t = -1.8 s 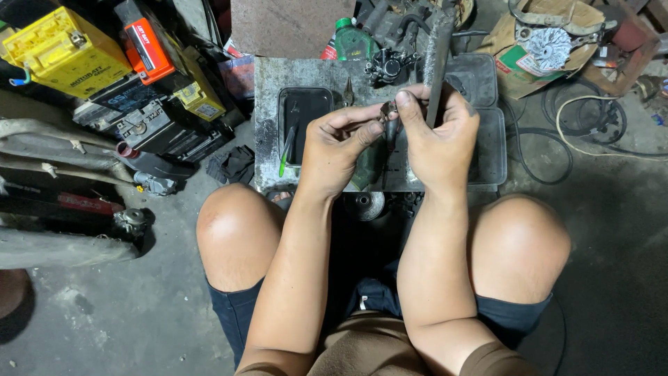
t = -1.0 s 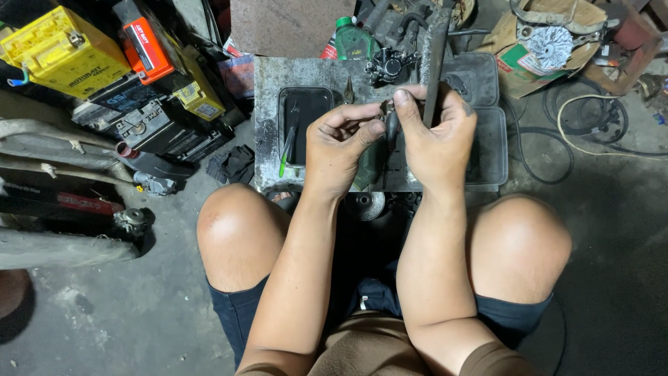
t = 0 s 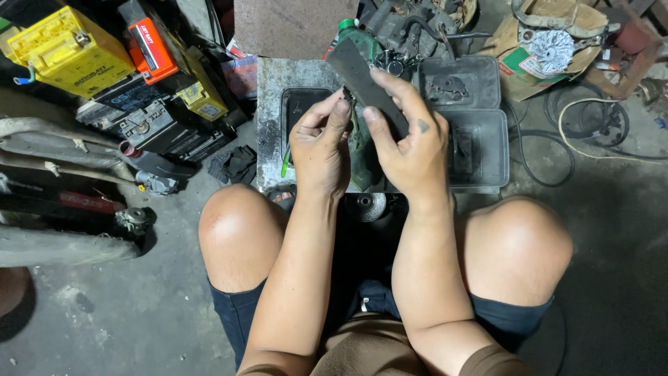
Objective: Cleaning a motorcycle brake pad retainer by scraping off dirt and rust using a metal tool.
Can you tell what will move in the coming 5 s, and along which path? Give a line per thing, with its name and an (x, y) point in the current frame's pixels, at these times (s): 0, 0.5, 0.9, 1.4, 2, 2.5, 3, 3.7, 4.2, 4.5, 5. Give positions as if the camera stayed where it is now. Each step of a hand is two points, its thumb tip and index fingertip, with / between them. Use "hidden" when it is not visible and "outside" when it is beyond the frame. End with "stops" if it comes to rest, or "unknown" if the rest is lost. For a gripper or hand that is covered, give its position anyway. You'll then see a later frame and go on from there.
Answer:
black-handled wire brush: (367, 89) (357, 87) (363, 85) (365, 80) (354, 90) (354, 91) (354, 90) (359, 95) (355, 96) (356, 90) (356, 90)
right hand: (369, 114)/(378, 75) (356, 110)/(362, 79) (363, 109)/(371, 75) (367, 112)/(379, 75) (355, 112)/(361, 82) (355, 115)/(359, 87) (355, 114)/(359, 84) (359, 117)/(361, 88) (356, 118)/(359, 90) (355, 111)/(359, 85) (357, 112)/(361, 82)

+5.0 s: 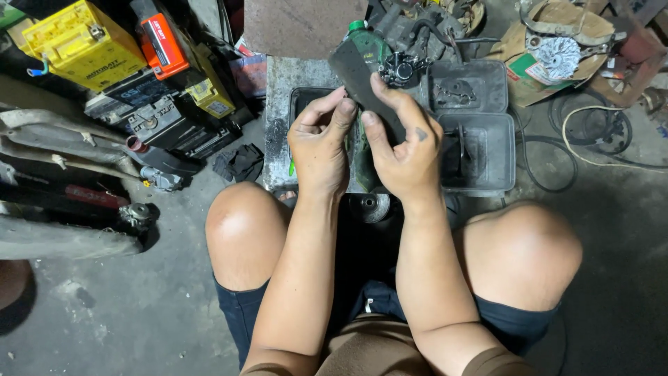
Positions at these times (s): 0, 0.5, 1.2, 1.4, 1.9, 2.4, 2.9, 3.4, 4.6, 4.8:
black-handled wire brush: (366, 89) (366, 90) (424, 69) (467, 71) (434, 80) (429, 82) (456, 76) (433, 81) (440, 82) (442, 82)
small metal brake pad retainer clip: (349, 95) (348, 95) (360, 93) (386, 108) (389, 112) (390, 114) (387, 111) (384, 103) (393, 108) (393, 108)
left hand: (354, 103)/(343, 91) (354, 105)/(343, 95) (340, 106)/(355, 92) (368, 117)/(375, 104) (384, 111)/(383, 113) (383, 122)/(384, 115) (382, 122)/(379, 90) (381, 115)/(365, 79) (401, 131)/(389, 99) (402, 130)/(392, 98)
right hand: (366, 111)/(371, 81) (365, 113)/(367, 87) (404, 101)/(423, 66) (423, 101)/(415, 97) (395, 108)/(404, 117) (400, 109)/(405, 120) (416, 100)/(419, 112) (397, 115)/(396, 127) (397, 110)/(400, 112) (395, 109)/(396, 115)

